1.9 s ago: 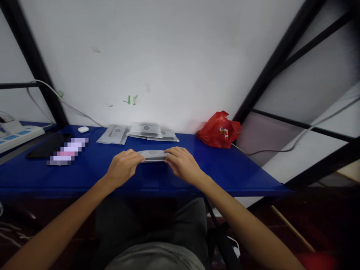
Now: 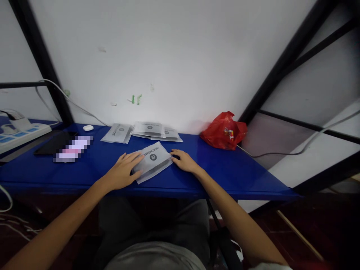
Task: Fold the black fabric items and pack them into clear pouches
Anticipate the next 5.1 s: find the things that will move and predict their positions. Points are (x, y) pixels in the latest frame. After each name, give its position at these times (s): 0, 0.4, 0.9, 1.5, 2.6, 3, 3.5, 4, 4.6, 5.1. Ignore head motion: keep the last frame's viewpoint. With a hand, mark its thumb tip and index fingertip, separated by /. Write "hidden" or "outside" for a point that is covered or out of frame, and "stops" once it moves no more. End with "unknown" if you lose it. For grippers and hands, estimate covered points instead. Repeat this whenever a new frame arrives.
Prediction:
frosted pouch packed with black fabric: (152, 160) (147, 164) (140, 160) (122, 133) (121, 129) (123, 130) (119, 129) stops
left hand: (142, 170)/(145, 156) (139, 177)/(142, 161) (133, 176)/(138, 177) (116, 148)/(125, 146) (122, 127)/(116, 123) (125, 127)/(119, 122) (152, 141)/(151, 137) (148, 151)/(146, 147) stops
right hand: (172, 158)/(167, 155) (166, 154)/(164, 156) (163, 151)/(162, 154) (138, 121)/(136, 122) (156, 133)/(154, 132) (162, 142)/(160, 140) (165, 148)/(165, 145) (170, 154)/(169, 151) (164, 142)/(162, 138) (158, 136)/(156, 136)

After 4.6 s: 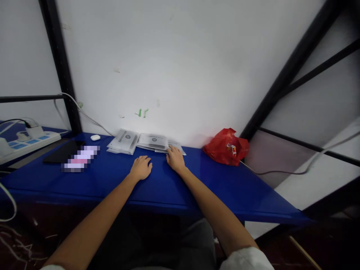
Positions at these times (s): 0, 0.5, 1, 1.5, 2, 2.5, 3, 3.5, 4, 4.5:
frosted pouch with printed logo: (153, 140) (152, 140) (156, 154) (159, 158) (159, 158) (156, 157) (156, 157) (157, 158) (157, 161) (167, 171)
left hand: (151, 163)/(151, 160) (151, 163)/(151, 160) (157, 164)/(159, 160) (154, 166)/(159, 166) (151, 162)/(156, 163) (168, 171)/(169, 169) (171, 170)/(168, 171) (165, 170)/(164, 170) (158, 169)/(158, 169) (169, 187)/(168, 181)
right hand: (168, 155)/(165, 151) (161, 149)/(159, 148) (170, 164)/(168, 164) (175, 170)/(173, 168) (178, 168)/(175, 168) (174, 170)/(171, 170) (175, 170)/(171, 171) (174, 170)/(171, 170) (176, 172)/(170, 172) (191, 166)/(187, 163)

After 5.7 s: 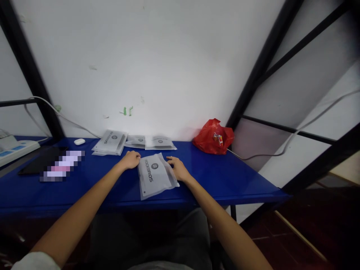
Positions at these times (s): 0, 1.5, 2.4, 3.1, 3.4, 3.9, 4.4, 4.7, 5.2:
frosted pouch with printed logo: (156, 175) (110, 176) (93, 173) stops
black fabric garment: (168, 172) (171, 166) (163, 166) stops
left hand: (138, 158)/(141, 160) (135, 176)/(136, 176) (145, 164)/(142, 158) (143, 163)/(141, 158) (143, 163)/(141, 159) (143, 164)/(142, 159) (143, 163)/(142, 159) (142, 163)/(141, 159) (141, 161)/(142, 156)
right hand: (164, 170)/(162, 167) (180, 168)/(185, 171) (185, 163)/(186, 158) stops

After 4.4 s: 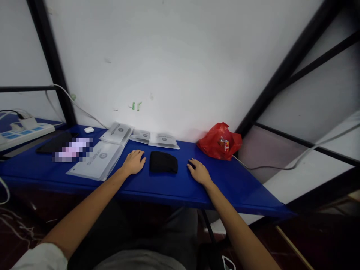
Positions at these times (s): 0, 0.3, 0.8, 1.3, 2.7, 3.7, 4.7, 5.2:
left hand: (145, 158)/(144, 153) (144, 157)/(144, 154) (143, 155)/(145, 151) (177, 175)/(170, 169) (147, 150)/(144, 146) (147, 157)/(146, 152) (149, 170)/(147, 163) (144, 170)/(144, 163)
right hand: (188, 165)/(188, 160) (188, 164)/(188, 160) (188, 164)/(187, 160) (189, 164)/(187, 160) (189, 163)/(187, 159) (175, 161)/(175, 156) (177, 166)/(176, 162) (177, 167)/(177, 166)

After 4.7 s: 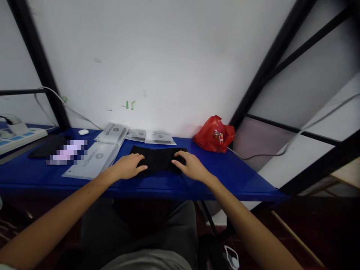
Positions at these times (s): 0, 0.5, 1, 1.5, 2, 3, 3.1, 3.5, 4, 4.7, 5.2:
black fabric garment: (158, 160) (156, 159) (156, 160) (157, 170) (154, 163) (154, 163) (156, 163) (156, 163) (155, 163) (156, 162) (155, 160)
left hand: (146, 166)/(145, 160) (142, 167)/(141, 160) (141, 167)/(140, 162) (146, 151)/(144, 155) (145, 155)/(141, 152) (142, 155)/(138, 151) (142, 155)/(138, 152) (141, 155)/(138, 152) (141, 156)/(138, 151) (140, 157)/(140, 151) (138, 180)/(138, 171)
right hand: (174, 160)/(173, 156) (174, 162)/(174, 161) (171, 160)/(171, 155) (178, 154)/(179, 160) (176, 152)/(178, 148) (181, 148)/(181, 150) (188, 148)/(187, 151) (185, 150)/(184, 147) (176, 155)/(179, 150) (179, 154)/(179, 149) (168, 181)/(168, 170)

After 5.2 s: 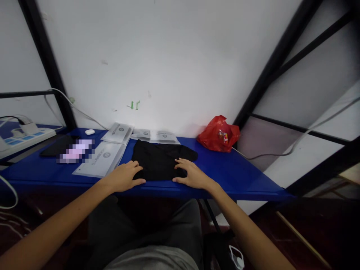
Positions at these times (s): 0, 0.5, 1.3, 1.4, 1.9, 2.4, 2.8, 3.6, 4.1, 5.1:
left hand: (145, 179)/(144, 170) (129, 174)/(141, 171) (134, 170)/(136, 173) (135, 170)/(136, 172) (138, 156)/(139, 154) (142, 161)/(143, 159) (132, 169)/(140, 164) (135, 166)/(137, 169) (137, 156)/(136, 159) (142, 160)/(140, 157)
right hand: (174, 180)/(173, 169) (180, 174)/(175, 171) (182, 174)/(181, 173) (182, 173)/(181, 173) (180, 161)/(181, 162) (176, 165)/(176, 160) (181, 171)/(177, 164) (182, 171)/(178, 170) (181, 161)/(176, 160) (176, 159)/(176, 151)

